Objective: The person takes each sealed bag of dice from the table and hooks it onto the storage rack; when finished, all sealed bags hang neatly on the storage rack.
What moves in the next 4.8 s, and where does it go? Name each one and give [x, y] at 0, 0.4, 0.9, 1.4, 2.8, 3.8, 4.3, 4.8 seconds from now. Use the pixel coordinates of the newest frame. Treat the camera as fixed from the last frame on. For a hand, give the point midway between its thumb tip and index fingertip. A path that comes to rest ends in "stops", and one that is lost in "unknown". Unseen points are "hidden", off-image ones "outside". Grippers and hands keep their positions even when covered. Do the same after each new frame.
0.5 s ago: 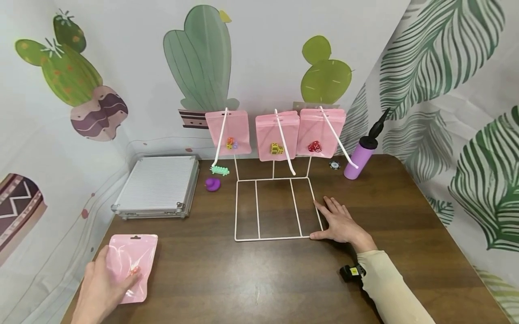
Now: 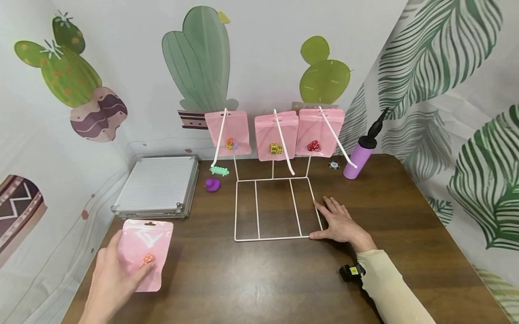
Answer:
pink sealed bag with orange dice: [146, 255] [162, 245] [186, 232] [200, 222] [211, 197] [216, 189] [223, 159] [226, 136]
left hand: [138, 248] [154, 237] [178, 226] [192, 218] [203, 194] [210, 185] [219, 154] [223, 132]

